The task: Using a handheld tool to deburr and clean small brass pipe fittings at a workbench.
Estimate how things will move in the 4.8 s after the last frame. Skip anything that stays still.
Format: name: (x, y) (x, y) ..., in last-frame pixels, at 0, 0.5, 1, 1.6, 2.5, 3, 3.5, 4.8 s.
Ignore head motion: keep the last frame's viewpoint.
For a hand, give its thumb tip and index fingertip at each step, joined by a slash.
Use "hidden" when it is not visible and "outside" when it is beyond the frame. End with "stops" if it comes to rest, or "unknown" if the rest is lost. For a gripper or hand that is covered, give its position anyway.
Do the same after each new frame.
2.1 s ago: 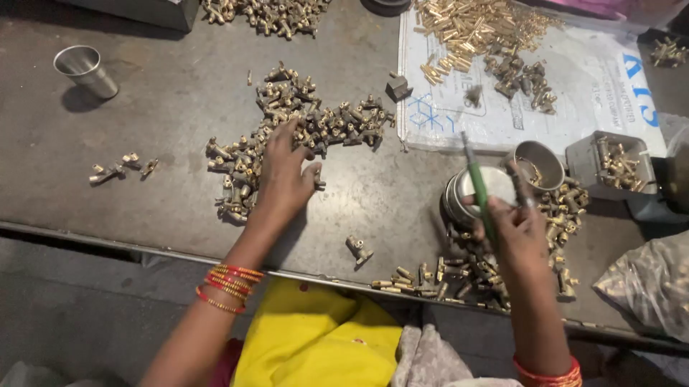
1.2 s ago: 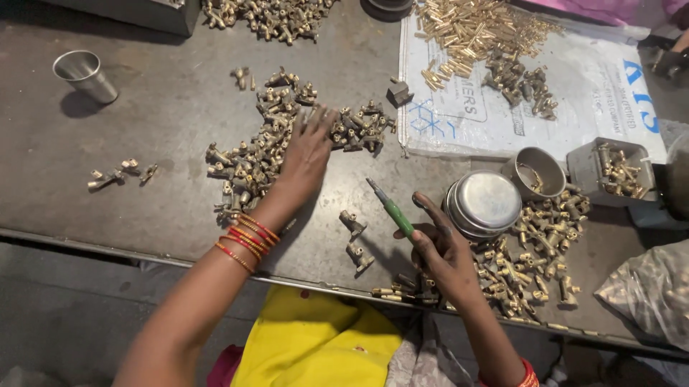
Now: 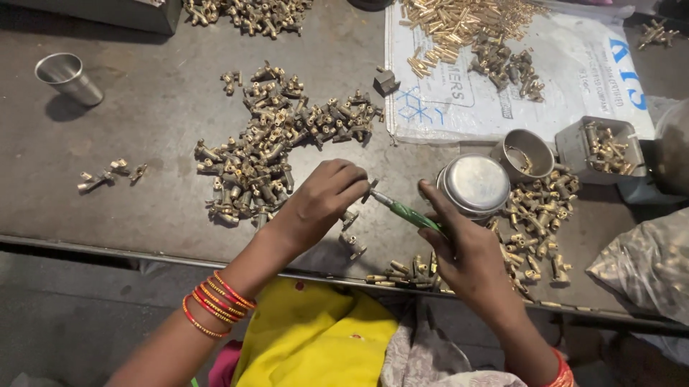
green-handled deburring tool: (410, 215) (394, 238) (382, 236) (376, 307) (363, 292) (374, 248) (377, 244) (393, 249)
brass pipe fitting: (366, 190) (336, 185) (338, 220) hidden hidden (327, 199) (346, 200) (351, 207)
left hand: (348, 200)/(365, 185) (338, 184)/(340, 161) (349, 218)/(355, 203) (398, 239)/(402, 241) (384, 231)/(385, 232) (319, 175)/(334, 178) (338, 178)/(344, 172) (349, 208)/(356, 190)
right hand: (422, 238)/(421, 185) (413, 247)/(417, 207) (395, 256)/(412, 205) (380, 240)/(417, 166) (410, 234)/(391, 179) (387, 261)/(396, 214) (389, 260)/(406, 209) (400, 266)/(410, 216)

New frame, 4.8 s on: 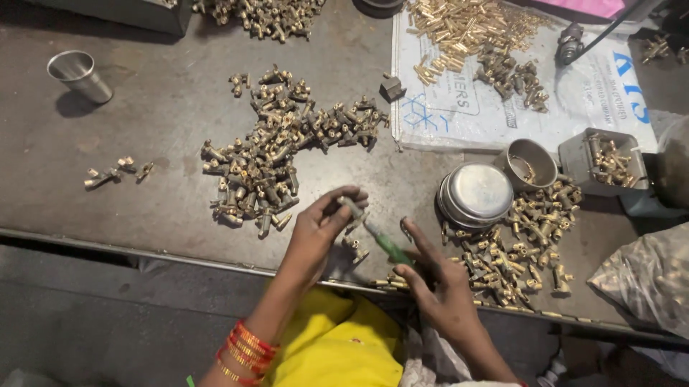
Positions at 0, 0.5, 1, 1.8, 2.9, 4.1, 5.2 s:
green-handled deburring tool: (393, 250) (455, 211) (421, 220) (418, 225) (374, 263) (368, 314) (368, 252)
brass pipe fitting: (352, 207) (466, 99) hidden hidden hidden hidden hidden
brass pipe fitting: hidden hidden hidden (372, 190) hidden hidden (338, 210)
left hand: (351, 209)/(357, 191) (341, 142)/(345, 132) (352, 161)/(362, 161) (368, 199)/(379, 185) (365, 213)/(371, 204) (400, 252)/(399, 256) (318, 185)/(341, 190)
right hand: (400, 268)/(410, 218) (466, 224)/(488, 187) (434, 240)/(444, 204) (422, 247)/(426, 200) (393, 264)/(400, 203) (418, 220)/(388, 193) (380, 274)/(395, 220)

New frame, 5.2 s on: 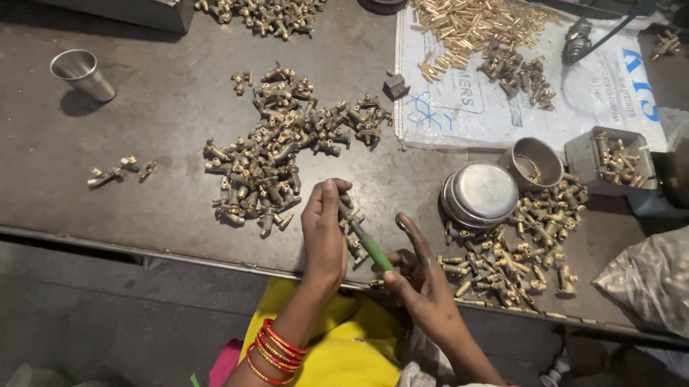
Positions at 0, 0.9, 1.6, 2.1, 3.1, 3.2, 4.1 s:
green-handled deburring tool: (376, 253) (395, 269) (391, 265) (440, 223) (408, 238) (407, 237) (387, 260)
brass pipe fitting: (346, 211) (353, 211) (353, 228) (477, 97) hidden hidden hidden
brass pipe fitting: hidden hidden hidden hidden (366, 203) (367, 204) (356, 214)
left hand: (327, 185)/(350, 190) (348, 208)/(356, 188) (346, 224)/(353, 206) (323, 146)/(335, 124) (367, 194)/(355, 186) (366, 200)/(356, 188) (372, 225)/(375, 217)
right hand: (388, 276)/(404, 221) (413, 270)/(404, 233) (405, 280)/(410, 235) (453, 241)/(478, 200) (414, 259)/(419, 215) (415, 255)/(416, 214) (397, 273)/(414, 222)

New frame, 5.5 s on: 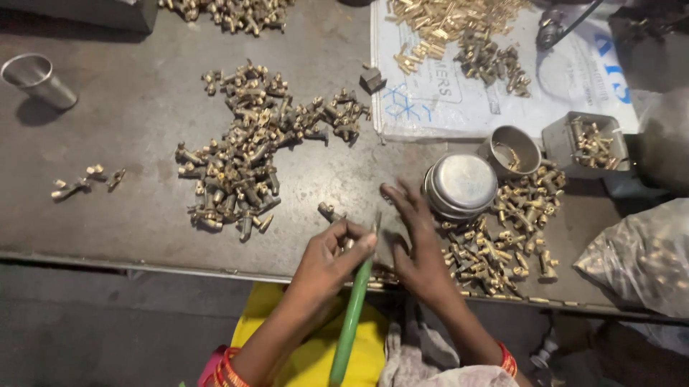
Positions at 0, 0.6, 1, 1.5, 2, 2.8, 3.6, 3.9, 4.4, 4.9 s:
green-handled deburring tool: (354, 306) (364, 266) (365, 251) (367, 248) (383, 267) (447, 212) (390, 237) (396, 248) (385, 248) (363, 262)
brass pipe fitting: hidden (305, 205) (332, 213) (331, 206) (283, 176) (433, 104) hidden hidden hidden hidden
brass pipe fitting: hidden hidden hidden hidden hidden hidden (351, 194) (354, 205) (312, 202) (328, 212)
left hand: (373, 244)/(372, 247) (291, 177)/(313, 184) (321, 188)/(325, 183) (329, 204)/(333, 181) (273, 173)/(272, 151) (306, 148)/(312, 129) (334, 200)/(348, 176) (338, 214)/(351, 197) (310, 204)/(306, 181) (344, 227)/(349, 215)
right hand: (393, 237)/(382, 194) (376, 275)/(385, 227) (376, 266)/(395, 213) (379, 265)/(389, 212) (401, 263)/(394, 221) (448, 214)/(465, 178) (404, 250)/(415, 206) (406, 252)/(398, 213) (393, 263)/(402, 224) (368, 272)/(385, 218)

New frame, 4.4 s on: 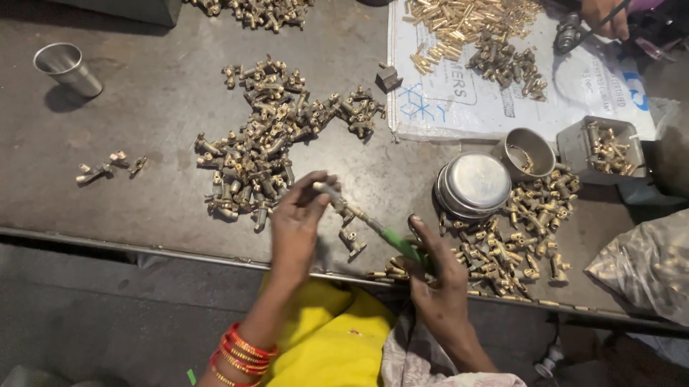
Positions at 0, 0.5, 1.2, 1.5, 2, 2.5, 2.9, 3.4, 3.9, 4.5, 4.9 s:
green-handled deburring tool: (399, 243) (376, 256) (375, 305) (371, 311) (361, 311) (361, 292) (372, 247) (366, 251) (384, 241) (387, 259) (391, 245)
brass pipe fitting: (329, 195) (344, 206) hidden hidden hidden hidden (337, 214) (331, 202) (349, 198) (288, 160) (346, 197)
left hand: (327, 196)/(324, 174) (360, 220)/(364, 209) (386, 233)/(390, 237) (386, 235)/(394, 237) (385, 238)/(394, 246) (379, 230)/(385, 231) (366, 207)/(356, 206) (308, 181)/(337, 180) (338, 187)/(350, 173) (290, 161)/(288, 140) (343, 197)/(349, 177)
right hand: (407, 258)/(418, 219) (382, 266)/(400, 214) (387, 243)/(400, 192) (380, 230)/(405, 173) (376, 235)/(396, 183) (402, 231)/(389, 185) (379, 268)/(392, 224) (377, 277)/(388, 226) (401, 263)/(414, 216) (407, 263)/(387, 263) (399, 267)/(417, 216)

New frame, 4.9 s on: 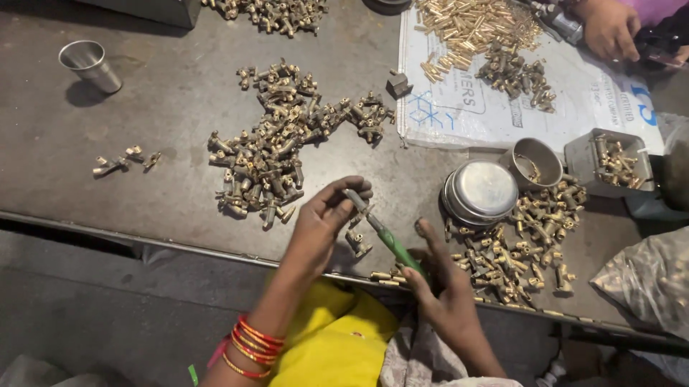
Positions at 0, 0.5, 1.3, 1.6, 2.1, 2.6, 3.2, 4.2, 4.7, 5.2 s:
green-handled deburring tool: (399, 250) (429, 243) (426, 222) (423, 230) (423, 235) (422, 241) (393, 254) (369, 292) (377, 322) (369, 323)
brass pipe fitting: (357, 202) (415, 163) (503, 101) stops
brass pipe fitting: hidden hidden (389, 173) (378, 177) (379, 186) (381, 198) (350, 207) (364, 231) hidden hidden
left hand: (353, 202)/(359, 182) (346, 198)/(352, 181) (382, 175)/(383, 168) (379, 196)/(380, 185) (378, 200)/(378, 190) (377, 201)/(360, 169) (346, 198)/(353, 178) (382, 229)/(386, 227) (401, 248)/(404, 256) (402, 252)/(402, 256)
right hand: (407, 273)/(426, 223) (442, 266)/(444, 221) (439, 243)/(456, 203) (433, 248)/(451, 200) (434, 256)/(453, 208) (428, 261)/(448, 216) (406, 271)/(416, 228) (389, 266)/(412, 198) (367, 273)/(417, 201) (380, 241)/(384, 203)

